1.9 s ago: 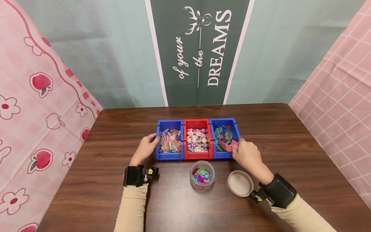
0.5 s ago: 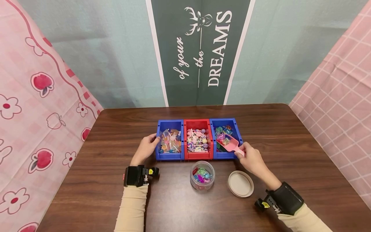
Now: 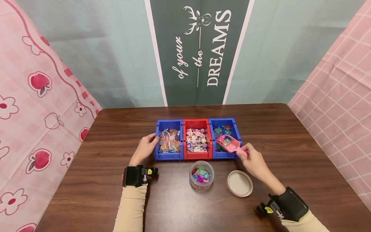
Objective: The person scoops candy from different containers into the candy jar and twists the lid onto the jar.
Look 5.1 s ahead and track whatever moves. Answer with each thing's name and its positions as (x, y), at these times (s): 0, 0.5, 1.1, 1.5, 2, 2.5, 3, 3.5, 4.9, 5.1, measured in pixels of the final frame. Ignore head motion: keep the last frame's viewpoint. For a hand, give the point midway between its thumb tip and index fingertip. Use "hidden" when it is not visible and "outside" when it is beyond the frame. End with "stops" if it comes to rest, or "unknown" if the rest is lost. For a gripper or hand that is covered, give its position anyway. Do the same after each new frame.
pink plastic scoop: (232, 145) (234, 144) (234, 142) (234, 143) (233, 146) (229, 160) (226, 171) stops
right hand: (245, 154) (248, 154) (248, 153) (249, 154) (247, 156) (246, 170) (245, 178) (243, 179) (239, 173) (239, 174)

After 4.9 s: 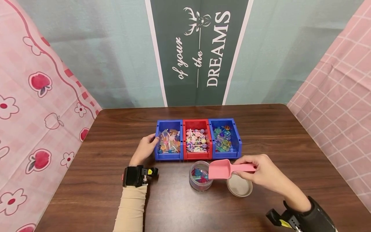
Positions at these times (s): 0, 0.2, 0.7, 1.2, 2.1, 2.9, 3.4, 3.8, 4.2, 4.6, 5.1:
pink plastic scoop: (225, 169) (225, 169) (225, 170) (225, 172) (230, 153) (229, 144) (225, 143) (223, 144) (222, 144) stops
right hand: (239, 174) (239, 174) (241, 175) (243, 177) (247, 153) (245, 140) (236, 135) (231, 136) (227, 138) (227, 140) (230, 145)

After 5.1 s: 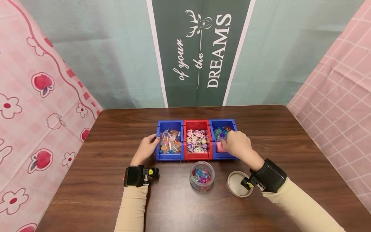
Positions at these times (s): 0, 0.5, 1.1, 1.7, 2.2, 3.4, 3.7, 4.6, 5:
pink plastic scoop: (221, 147) (222, 148) (226, 145) (226, 146) (227, 146) (231, 145) (231, 145) (234, 148) (229, 158)
right hand: (231, 145) (235, 149) (239, 153) (237, 156) (238, 155) (244, 155) (244, 154) (250, 158) (246, 166)

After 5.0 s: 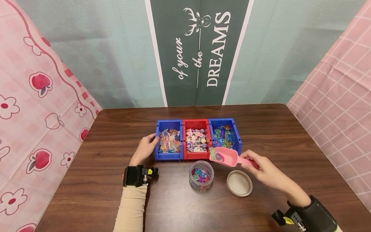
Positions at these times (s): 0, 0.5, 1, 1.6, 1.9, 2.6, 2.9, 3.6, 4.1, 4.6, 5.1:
pink plastic scoop: (228, 158) (226, 167) (226, 169) (225, 168) (224, 167) (223, 167) (223, 167) (224, 168) (225, 168) (225, 168) (229, 162)
right hand: (245, 166) (243, 174) (243, 175) (242, 172) (241, 171) (237, 169) (237, 169) (244, 172) (244, 174) (243, 174) (245, 166)

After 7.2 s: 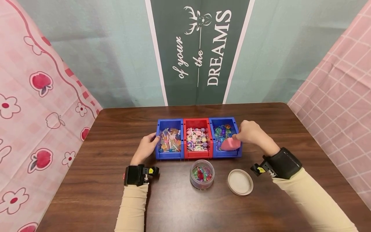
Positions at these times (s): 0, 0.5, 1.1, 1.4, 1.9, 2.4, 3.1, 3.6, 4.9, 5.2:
right hand: (243, 139) (237, 137) (235, 138) (234, 139) (237, 143) (242, 147) (240, 149) (236, 150) (241, 153) (242, 154)

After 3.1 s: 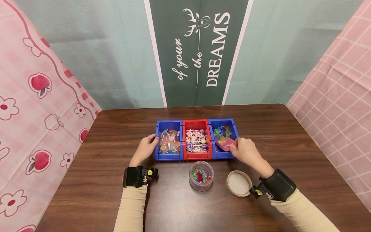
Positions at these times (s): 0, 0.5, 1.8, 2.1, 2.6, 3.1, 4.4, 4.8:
pink plastic scoop: (227, 144) (225, 144) (229, 145) (230, 144) (229, 144) (230, 143) (222, 168) (222, 172)
right hand: (239, 150) (235, 152) (240, 154) (241, 155) (242, 154) (244, 155) (240, 176) (240, 179)

